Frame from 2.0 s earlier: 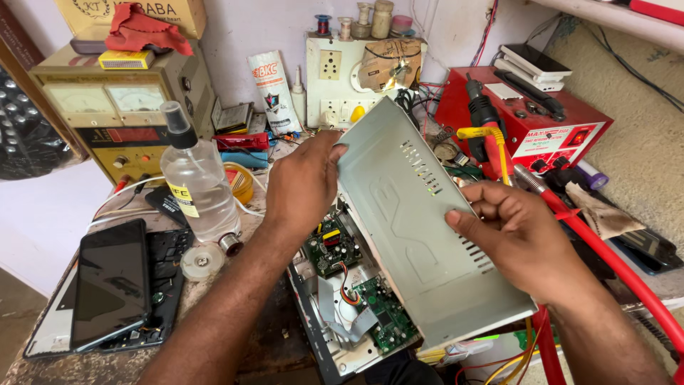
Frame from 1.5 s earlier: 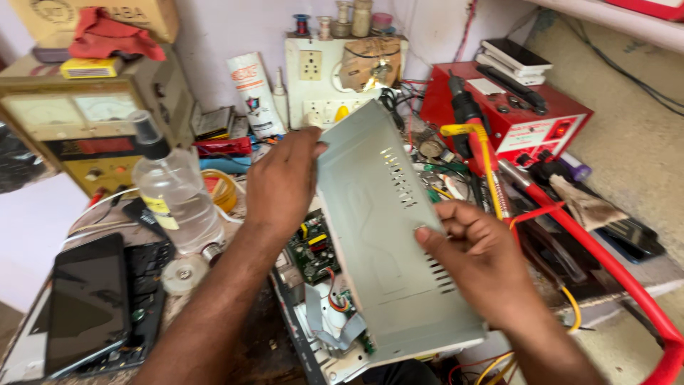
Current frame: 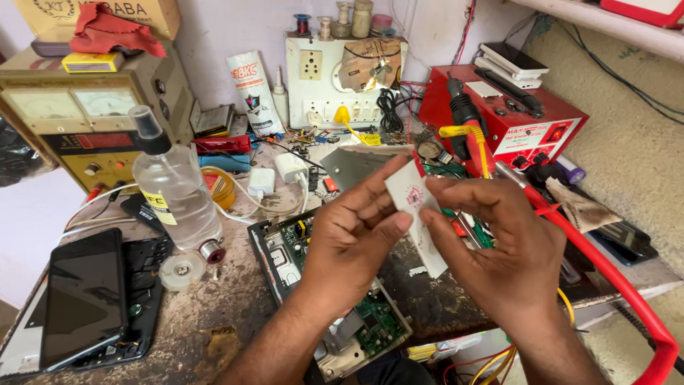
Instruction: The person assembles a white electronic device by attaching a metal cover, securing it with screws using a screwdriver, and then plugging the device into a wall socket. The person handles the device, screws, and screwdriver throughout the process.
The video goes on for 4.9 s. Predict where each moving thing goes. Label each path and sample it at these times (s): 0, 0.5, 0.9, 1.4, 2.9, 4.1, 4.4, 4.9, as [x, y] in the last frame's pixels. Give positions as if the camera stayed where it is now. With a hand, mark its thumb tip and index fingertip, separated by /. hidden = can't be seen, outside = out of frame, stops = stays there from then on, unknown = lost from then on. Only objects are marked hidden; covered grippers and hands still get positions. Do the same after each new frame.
white metal cover with red label: [390, 187] [374, 175] [372, 163] [364, 147] [388, 182] [479, 117] [479, 119] [443, 143]
left hand: [410, 222]/[404, 160] [417, 234]/[409, 167] [408, 237]/[405, 177] [408, 236]/[414, 185] [375, 186]/[351, 138] [345, 190]/[348, 187] [353, 189]/[353, 194] [357, 169]/[363, 173]
right hand: [428, 215]/[450, 187] [428, 223]/[448, 213] [436, 224]/[459, 211] [429, 223]/[465, 212] [419, 240]/[460, 196] [413, 216]/[403, 202] [414, 217]/[402, 206] [432, 190]/[416, 180]

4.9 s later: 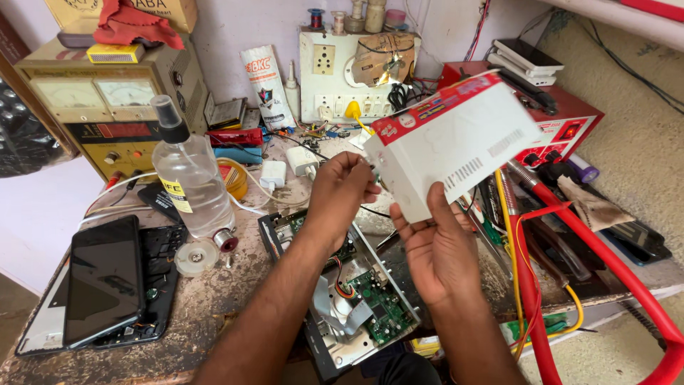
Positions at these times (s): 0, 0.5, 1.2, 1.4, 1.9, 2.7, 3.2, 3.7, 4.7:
white metal cover with red label: [454, 139] [484, 137] [553, 141] [527, 134] [414, 189] [377, 249] [379, 247] [364, 256] [387, 259]
set-top box chassis with circuit boards: [342, 289] [342, 289] [342, 289] [342, 289] [342, 289] [342, 289] [310, 292] [298, 296] [300, 284]
left hand: [367, 164]/[372, 168] [392, 172]/[375, 158] [378, 202]/[382, 199] [361, 181]/[371, 180] [364, 214]/[360, 211] [310, 295]/[261, 270] [325, 309]/[271, 245] [307, 275]/[269, 245] [328, 276]/[329, 248]
right hand: [442, 186]/[426, 176] [445, 195]/[431, 188] [506, 217]/[493, 210] [516, 224]/[496, 216] [474, 270]/[452, 250] [445, 264]/[418, 274] [441, 265]/[416, 274] [426, 276]/[401, 275] [446, 313]/[449, 271]

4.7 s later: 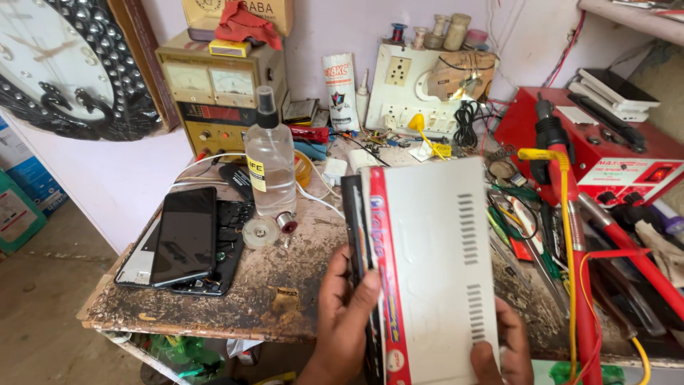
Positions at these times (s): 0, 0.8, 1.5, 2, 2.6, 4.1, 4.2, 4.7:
white metal cover with red label: [430, 273] [501, 261] [492, 296] [503, 309] [462, 295] [407, 297] [417, 283] [352, 272]
set-top box chassis with circuit boards: [361, 267] [400, 255] [375, 284] [390, 300] [369, 317] [358, 301] [355, 292] [361, 275]
left hand: [373, 275]/[375, 249] [407, 330]/[395, 242] [452, 332]/[406, 254] [468, 337]/[422, 252] [451, 341]/[409, 271] [381, 340]/[368, 283] [429, 352]/[366, 264] [361, 322]/[305, 249]
right hand: [483, 341]/[491, 300] [533, 289]/[552, 180] [541, 348]/[535, 242] [561, 345]/[544, 260] [475, 354]/[473, 268] [444, 215]/[451, 214] [443, 210]/[449, 209] [437, 209]/[438, 204]

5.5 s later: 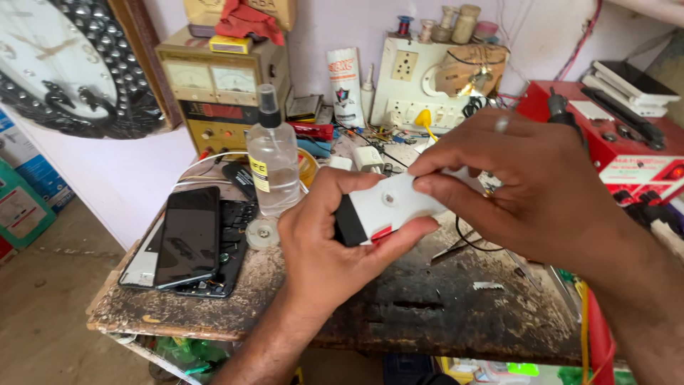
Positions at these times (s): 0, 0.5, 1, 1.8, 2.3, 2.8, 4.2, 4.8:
white metal cover with red label: [411, 198] [408, 202] [404, 193] [374, 187] [391, 183] [399, 182] [401, 182] [395, 185]
set-top box chassis with circuit boards: [349, 221] [365, 217] [356, 205] [304, 174] [324, 179] [338, 179] [336, 173] [337, 168]
green-handled screwdriver: [435, 187] [435, 187] [435, 187] [435, 187] [454, 143] [494, 48] [417, 51] [423, 54]
small dark screw: hidden [399, 192] [376, 174] [343, 146] [361, 153] [372, 155] [367, 149] [366, 146]
left hand: [425, 227]/[364, 184] [438, 218]/[376, 181] [428, 206]/[362, 174] [371, 173]/[331, 155] [393, 181]/[353, 152] [403, 178]/[363, 153] [401, 175]/[362, 149] [400, 169]/[362, 147]
right hand: [428, 195]/[425, 178] [410, 192]/[406, 180] [403, 181]/[396, 172] [412, 93]/[424, 99] [441, 175]/[430, 165] [609, 22]/[570, 7] outside [442, 23]/[440, 3]

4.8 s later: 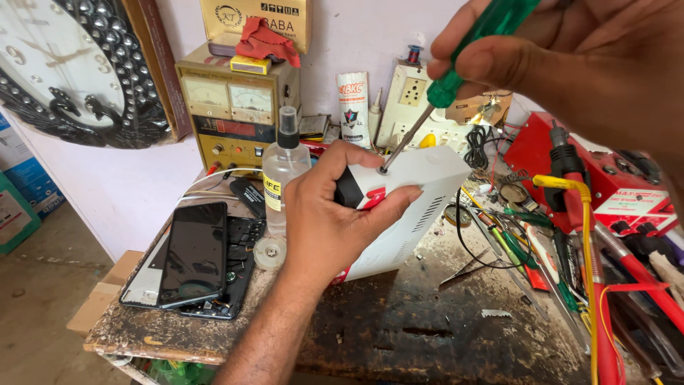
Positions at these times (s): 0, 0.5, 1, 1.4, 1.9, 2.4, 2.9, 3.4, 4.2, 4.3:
white metal cover with red label: [406, 209] [414, 209] [417, 204] [422, 204] [423, 204] [420, 205] [425, 206] [420, 204] [407, 207] [405, 208]
set-top box chassis with circuit boards: [348, 189] [358, 197] [361, 195] [363, 196] [362, 198] [363, 196] [365, 198] [359, 196] [350, 187] [349, 189]
green-handled screwdriver: [447, 88] [454, 91] [454, 90] [450, 89] [451, 81] [443, 88] [458, 87] [451, 87] [437, 77] [432, 76]
small dark screw: [383, 170] [391, 178] [393, 175] [393, 176] [394, 175] [392, 173] [396, 176] [392, 175] [383, 169] [383, 170]
left hand: [411, 193]/[374, 170] [424, 198]/[377, 172] [429, 197]/[387, 164] [429, 198]/[385, 168] [429, 198]/[393, 168] [425, 198]/[392, 169] [427, 201]/[394, 171] [424, 200]/[389, 171] [416, 194]/[380, 166] [412, 195]/[378, 166]
right hand: [465, 59]/[462, 40] [488, 54]/[471, 7] [474, 61]/[485, 20] [470, 73]/outside [473, 53]/outside [489, 39]/[473, 28] [468, 36]/outside [452, 43]/[464, 25] [454, 35]/[452, 28] [470, 31]/[465, 44]

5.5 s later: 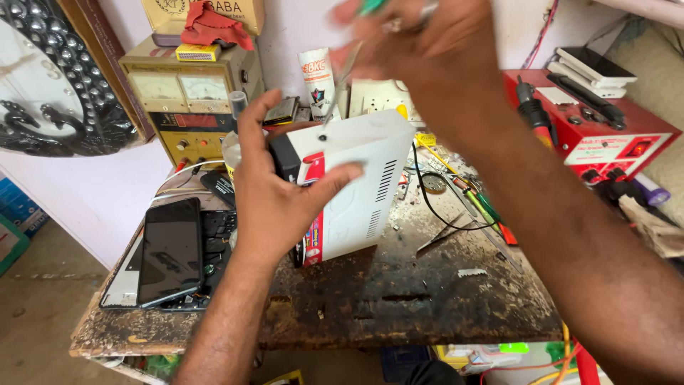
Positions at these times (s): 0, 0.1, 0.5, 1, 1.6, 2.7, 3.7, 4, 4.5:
white metal cover with red label: [353, 187] [347, 183] [352, 195] [370, 243] [375, 242] [321, 247] [404, 218] [402, 210] [392, 198]
set-top box chassis with circuit boards: [286, 171] [283, 173] [288, 178] [310, 262] [325, 283] [248, 292] [322, 236] [327, 226] [321, 213]
green-handled screwdriver: [358, 37] [461, 16] [413, 179] [426, 180] [414, 200] [456, 260] [496, 246] [478, 253] [463, 242]
left hand: [351, 170]/[286, 113] [349, 196]/[282, 136] [343, 227]/[302, 198] [328, 236]/[315, 231] [317, 229]/[294, 211] [281, 231]/[303, 208] [387, 285]/[341, 194] [394, 267]/[346, 186] [365, 195]/[347, 184]
right hand: [361, 40]/[361, 21] [468, 5]/[464, 6] [415, 197]/[417, 190] [420, 199]/[422, 195] [411, 214]/[411, 199] [409, 279]/[405, 203] [435, 261]/[446, 185] [437, 252]/[417, 210] [412, 228]/[404, 202]

